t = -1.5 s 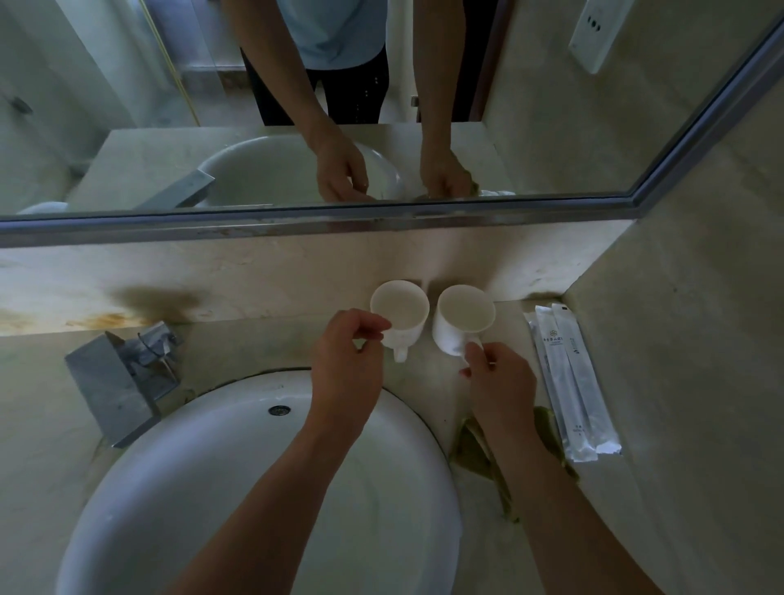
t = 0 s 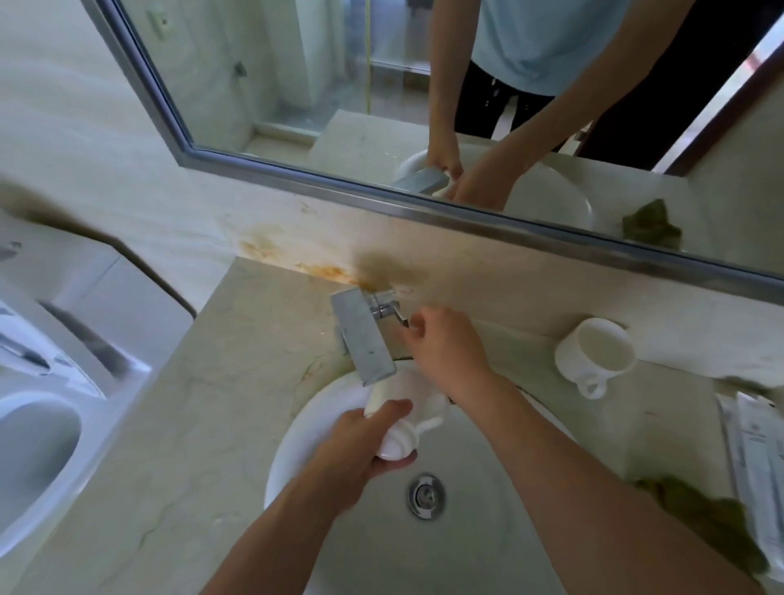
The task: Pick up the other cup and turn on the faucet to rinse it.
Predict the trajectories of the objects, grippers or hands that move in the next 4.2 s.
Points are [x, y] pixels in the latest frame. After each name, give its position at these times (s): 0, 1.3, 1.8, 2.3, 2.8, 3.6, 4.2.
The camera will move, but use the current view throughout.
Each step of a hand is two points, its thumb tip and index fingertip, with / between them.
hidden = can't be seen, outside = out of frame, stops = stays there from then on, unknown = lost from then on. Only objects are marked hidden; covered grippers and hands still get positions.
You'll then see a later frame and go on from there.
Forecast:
white ceramic cup: [404, 411] [380, 415] [393, 407] [425, 427] [444, 455] [477, 434] [480, 462]
left hand: [411, 408]/[406, 418] [388, 430]/[383, 392] [379, 386]/[382, 387] [391, 446]/[392, 457] [417, 443]/[406, 455] [459, 418]/[435, 439] [459, 415]/[443, 421]
right hand: [397, 324]/[410, 332] [412, 424]/[414, 439] [411, 425]/[419, 445] [391, 491]/[427, 414] [462, 434]/[436, 453] [505, 406]/[473, 399] [492, 425]/[469, 436]

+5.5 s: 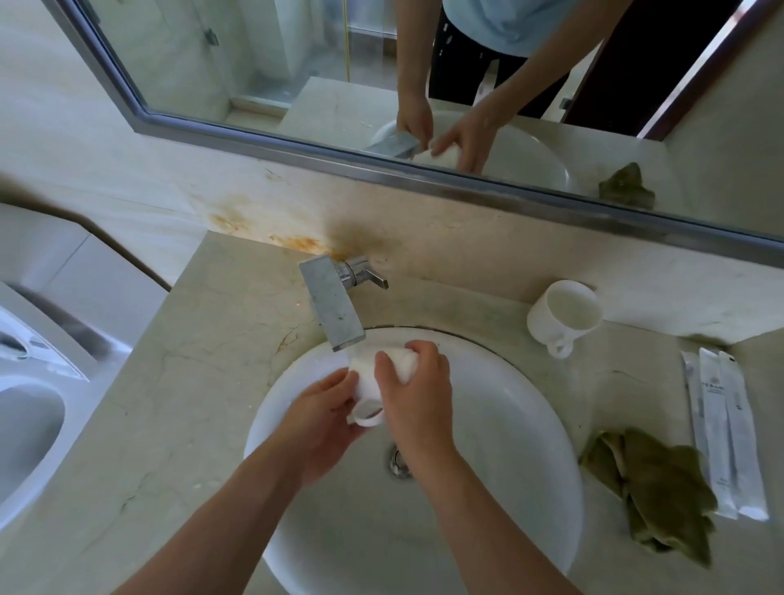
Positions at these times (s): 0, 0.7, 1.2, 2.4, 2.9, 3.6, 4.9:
white ceramic cup: [379, 378] [382, 397] [373, 382] [423, 394] [378, 384] [375, 373] [390, 391]
left hand: [355, 380]/[375, 380] [400, 393]/[376, 415] [377, 360]/[367, 374] [438, 361]/[432, 397] [352, 359]/[367, 365] [348, 346]/[372, 360] [412, 389]/[380, 399]
right hand: [383, 352]/[406, 342] [397, 379]/[376, 390] [388, 368]/[378, 355] [445, 372]/[434, 372] [395, 359]/[409, 332] [393, 343]/[397, 321] [393, 317]/[380, 302]

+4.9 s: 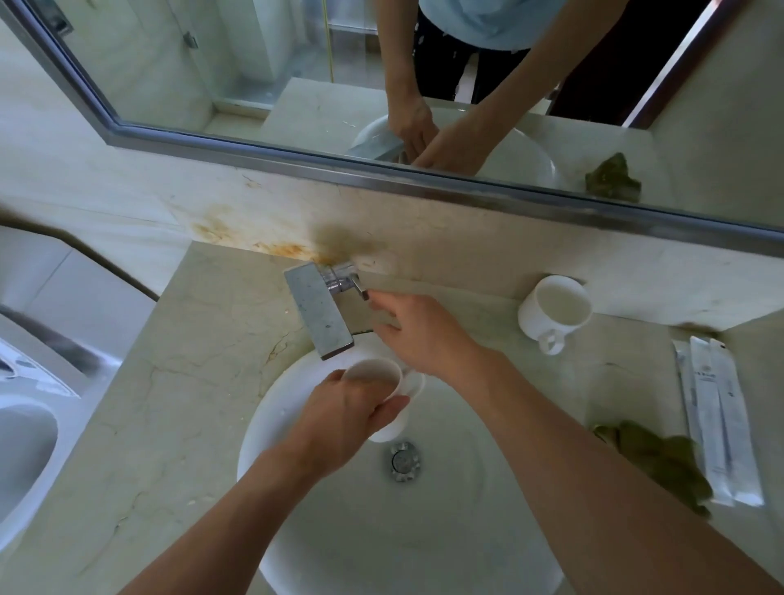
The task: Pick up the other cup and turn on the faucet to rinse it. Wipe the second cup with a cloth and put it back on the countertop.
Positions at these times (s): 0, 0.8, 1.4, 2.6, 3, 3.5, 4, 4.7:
white ceramic cup: [381, 397] [423, 458] [441, 420] [454, 385] [468, 415] [435, 355] [438, 404] [443, 415]
olive green cloth: [662, 460] [662, 460] [627, 464] [516, 434] [575, 495] [557, 449] [587, 565] outside
left hand: [403, 394]/[371, 406] [437, 428]/[436, 445] [460, 406]/[446, 420] [510, 450]/[462, 352] [542, 529]/[495, 339] [443, 305]/[462, 316] [430, 331]/[480, 362] [463, 327]/[481, 333]
right hand: [382, 322]/[368, 306] [458, 444]/[455, 454] [646, 483]/[653, 460] [492, 355]/[490, 380] [546, 359]/[522, 395] [562, 303]/[532, 355] [563, 369]/[547, 433] [599, 406]/[585, 452]

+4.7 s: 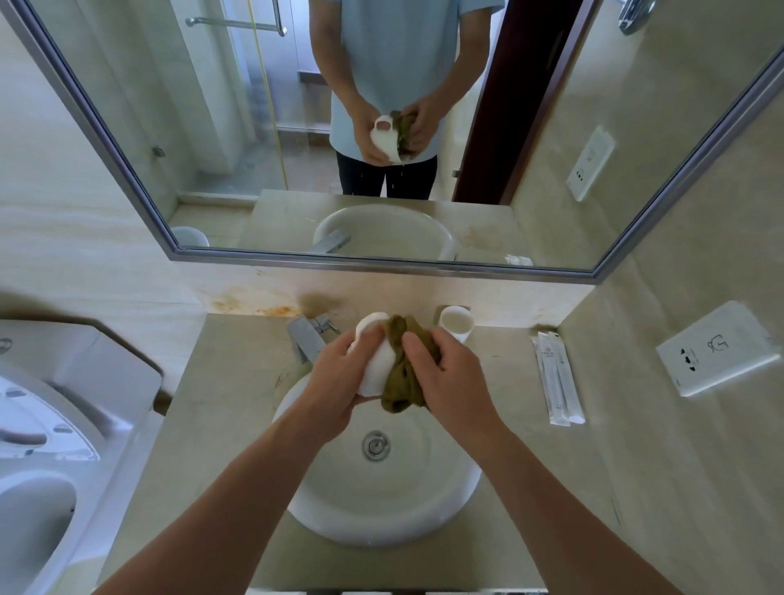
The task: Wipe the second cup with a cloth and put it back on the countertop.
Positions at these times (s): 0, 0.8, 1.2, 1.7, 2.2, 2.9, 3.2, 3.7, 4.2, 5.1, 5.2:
white ceramic cup: [376, 353] [366, 327] [370, 331] [391, 325] [391, 328] [382, 335] [378, 356] [395, 335] [385, 313] [380, 283] [381, 279]
olive green cloth: [405, 363] [431, 326] [419, 362] [430, 350] [425, 349] [446, 361] [402, 332] [439, 309] [423, 301] stops
left hand: [376, 321]/[387, 327] [346, 292]/[375, 300] [367, 307]/[384, 306] [395, 336]/[398, 287] [390, 293]/[402, 309] [393, 324]/[381, 301] [396, 335]/[385, 323] [411, 343]/[392, 293] [397, 294]/[398, 303] [354, 260]/[395, 274] [354, 261]/[399, 272]
right hand: [409, 333]/[408, 346] [438, 308]/[431, 291] [395, 387]/[385, 344] [400, 363]/[394, 351] [404, 361]/[404, 352] [428, 359]/[406, 321] [411, 345]/[398, 299] [429, 286]/[398, 300] [414, 312]/[424, 280] [420, 285]/[416, 257] [404, 299]/[413, 268]

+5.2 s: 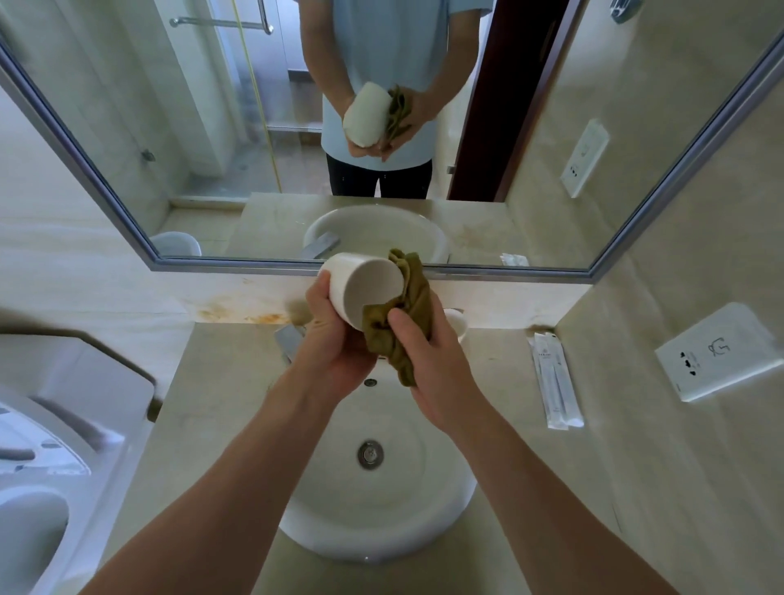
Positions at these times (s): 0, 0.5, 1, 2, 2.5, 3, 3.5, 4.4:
white ceramic cup: [364, 290] [384, 286] [374, 294] [382, 311] [440, 345] [479, 392] [476, 392] [502, 346]
olive green cloth: [402, 315] [426, 295] [414, 311] [440, 307] [494, 443] [516, 468] [517, 477] [517, 477]
left hand: [333, 271]/[383, 280] [367, 272]/[391, 281] [387, 275]/[397, 291] [393, 312]/[389, 277] [454, 319]/[441, 325] [505, 365]/[482, 376] [494, 365]/[480, 380] [453, 352]/[449, 351]
right hand: [386, 312]/[394, 279] [416, 307]/[423, 272] [403, 315]/[405, 267] [440, 291]/[421, 295] [489, 424]/[494, 425] [512, 462]/[528, 446] [505, 419]/[516, 389] [501, 365]/[493, 378]

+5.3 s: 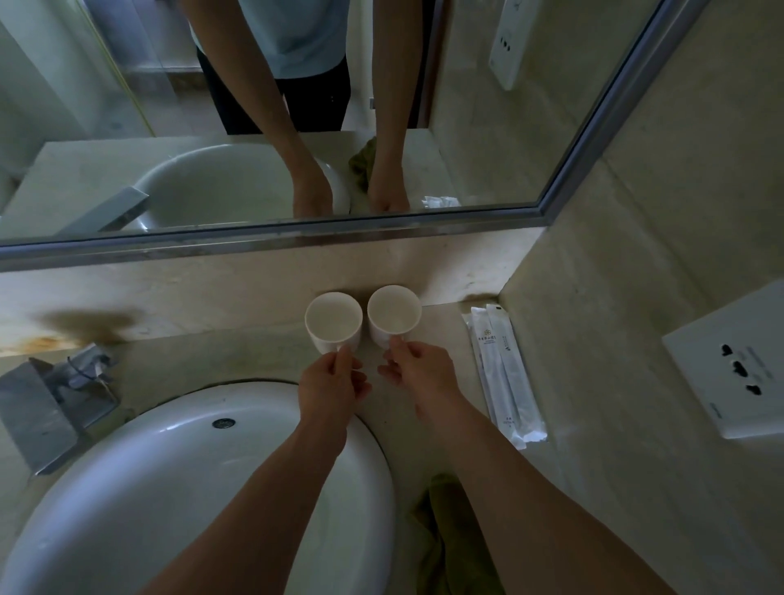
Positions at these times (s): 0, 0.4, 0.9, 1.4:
left hand: [344, 349]/[361, 367] [342, 349]/[359, 361] [343, 354]/[360, 365] [339, 351]/[345, 359]
right hand: [393, 336]/[386, 351] [394, 336]/[388, 355] [390, 346]/[388, 365] [394, 348]/[408, 353]

